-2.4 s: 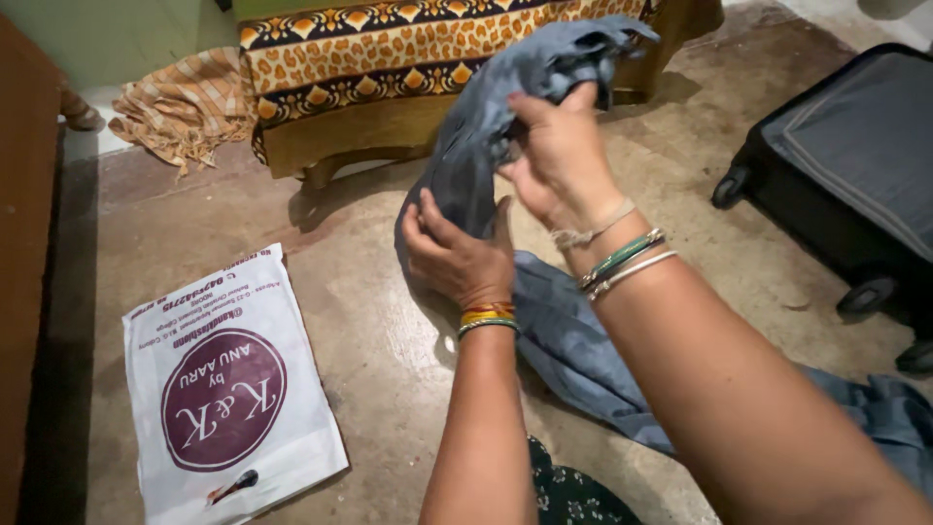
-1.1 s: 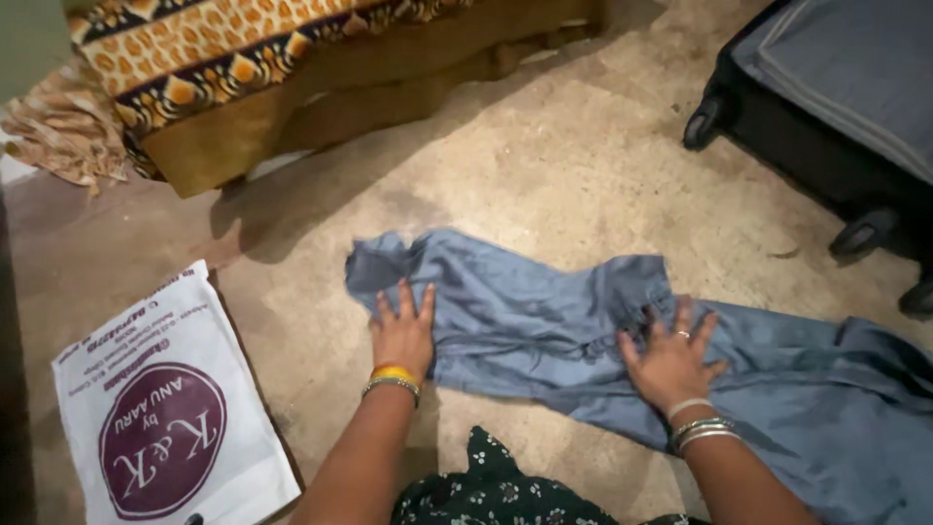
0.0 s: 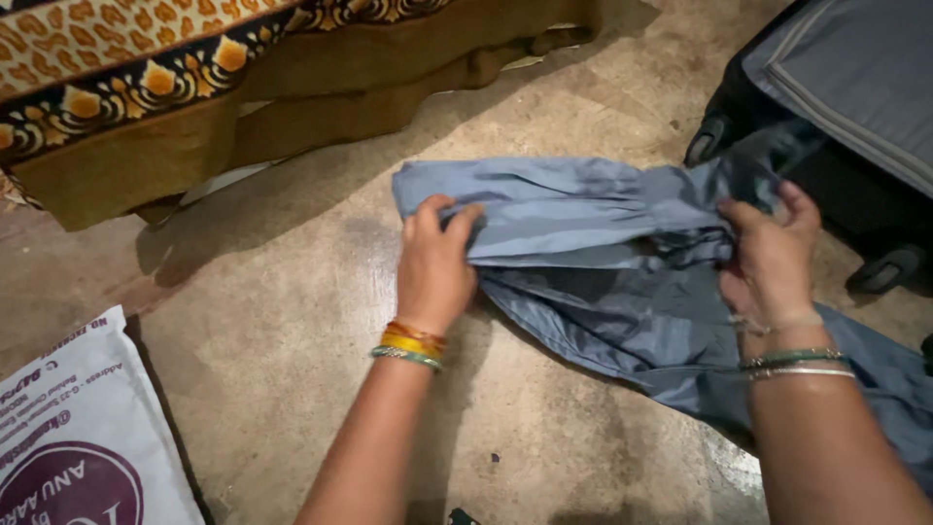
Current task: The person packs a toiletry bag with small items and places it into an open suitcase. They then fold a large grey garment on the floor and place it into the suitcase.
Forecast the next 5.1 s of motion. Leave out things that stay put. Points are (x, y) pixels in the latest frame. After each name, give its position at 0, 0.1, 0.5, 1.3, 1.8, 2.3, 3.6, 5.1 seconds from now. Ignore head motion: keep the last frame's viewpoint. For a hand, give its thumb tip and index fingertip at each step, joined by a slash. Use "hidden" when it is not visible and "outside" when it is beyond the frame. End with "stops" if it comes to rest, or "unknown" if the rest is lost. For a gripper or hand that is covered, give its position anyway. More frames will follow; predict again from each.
large grey-blue satin garment: (685, 328) (691, 338) (715, 383) (786, 376) (880, 428) (842, 460) (916, 496) outside
left hand: (454, 257)/(478, 209) (436, 271)/(459, 239) (435, 283)/(446, 254) (524, 294)/(502, 246) (634, 405)/(612, 352) (570, 411)/(562, 391) (735, 457)/(725, 390) outside/(930, 437)
right hand: (730, 214)/(778, 187) (707, 246)/(748, 226) (694, 323)/(713, 309) (629, 326)/(648, 266) (733, 406)/(737, 388) (699, 449)/(708, 435) (746, 438)/(777, 392) outside

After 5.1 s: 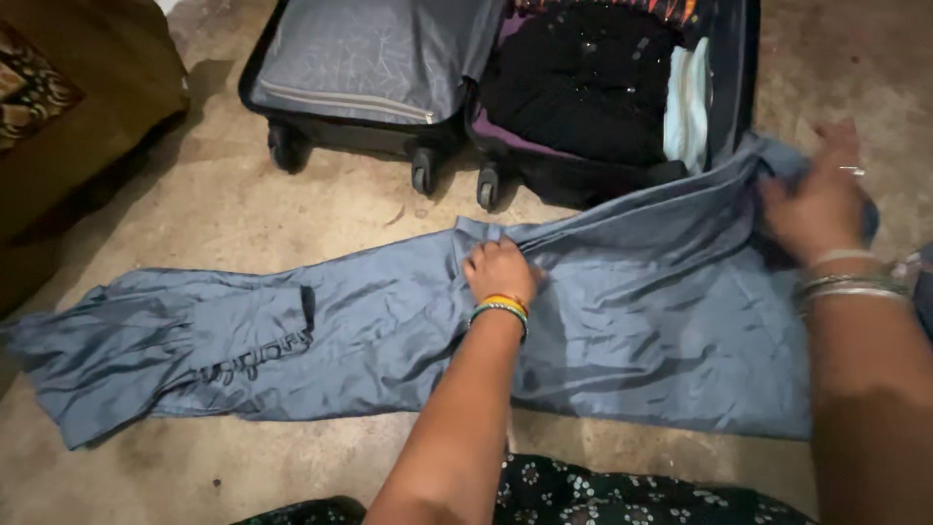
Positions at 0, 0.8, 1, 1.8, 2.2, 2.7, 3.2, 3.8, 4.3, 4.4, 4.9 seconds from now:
large grey-blue satin garment: (547, 328) (529, 324) (528, 325) (531, 326) (534, 332) (534, 329) (553, 349) (549, 317) (572, 298) (570, 301) (577, 303)
left hand: (539, 273)/(504, 246) (519, 299)/(502, 295) (497, 333)/(476, 304) (339, 349)/(307, 326) (352, 326)/(320, 318) (510, 427)/(501, 387) (529, 364)/(500, 330) (709, 253)/(710, 242) (757, 176)/(740, 151) (758, 164)/(739, 150) (788, 205)/(788, 201)
right hand: (766, 182)/(832, 122) (646, 264)/(628, 239) (668, 247)/(668, 239) (690, 391)/(735, 296) (664, 363)/(720, 292) (575, 438)/(576, 389) (620, 376)/(630, 343) (776, 334)/(824, 313) (831, 350)/(881, 330) (833, 350)/(882, 330) (840, 349)/(898, 328)

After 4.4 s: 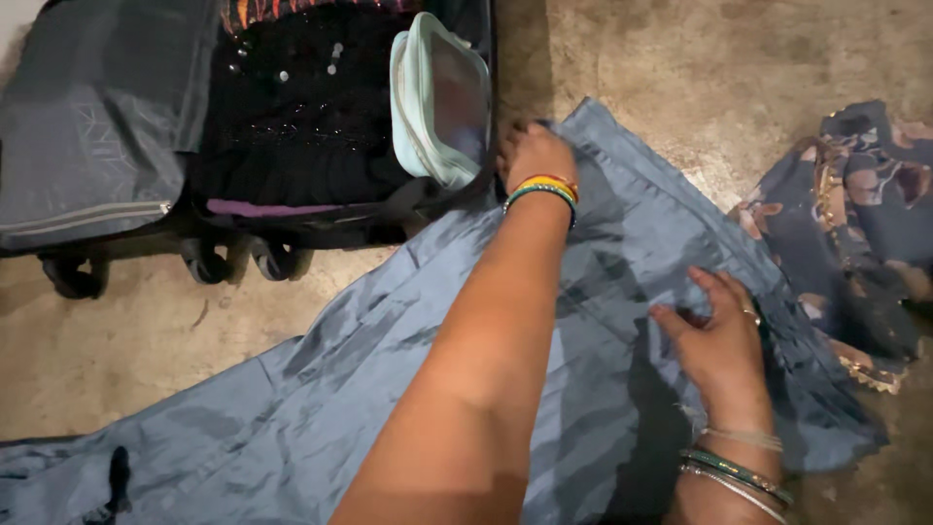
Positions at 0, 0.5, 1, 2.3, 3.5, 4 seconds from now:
large grey-blue satin garment: (408, 350) (397, 363) (391, 379) (372, 353) (489, 394) (387, 399)
left hand: (543, 136)/(524, 127) (562, 180)/(563, 175) (597, 172)/(588, 148) (548, 164)/(535, 139) (569, 170)/(625, 104) (563, 227)/(549, 195)
right hand: (657, 310)/(695, 270) (658, 310)/(703, 266) (638, 328)/(687, 275) (556, 328)/(590, 278) (736, 348)/(777, 349) (733, 348)/(780, 341)

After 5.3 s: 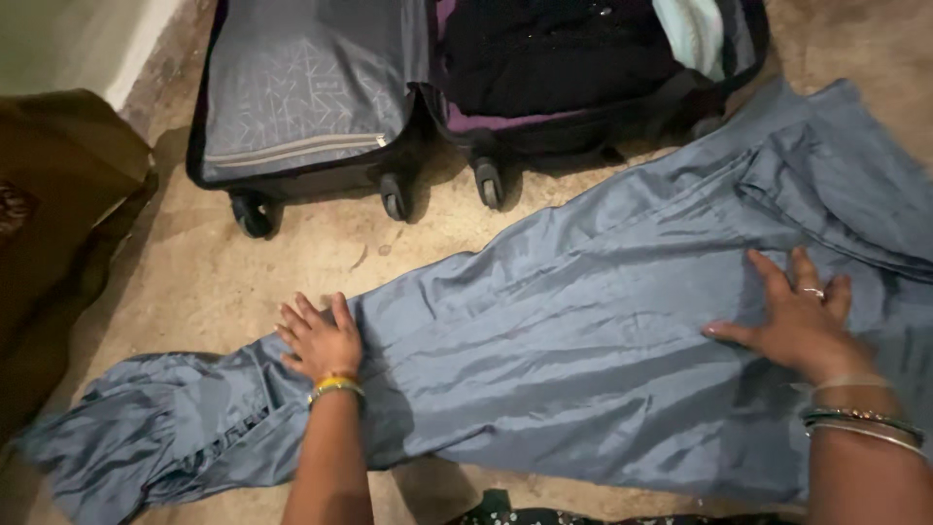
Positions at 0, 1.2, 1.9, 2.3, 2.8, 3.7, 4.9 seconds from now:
large grey-blue satin garment: (554, 343) (507, 349) (509, 335) (541, 327) (548, 321) (556, 364) (420, 398)
left hand: (342, 295)/(303, 292) (326, 403)/(290, 384) (307, 393)/(266, 386) (665, 293)/(677, 281) (713, 198)/(714, 188) (621, 397)/(541, 328) (304, 428)/(239, 482)
right hand: (705, 322)/(756, 246) (650, 355)/(730, 294) (708, 365)/(745, 310) (734, 270)/(743, 239) (791, 227)/(766, 231) outside (512, 370)/(545, 302)

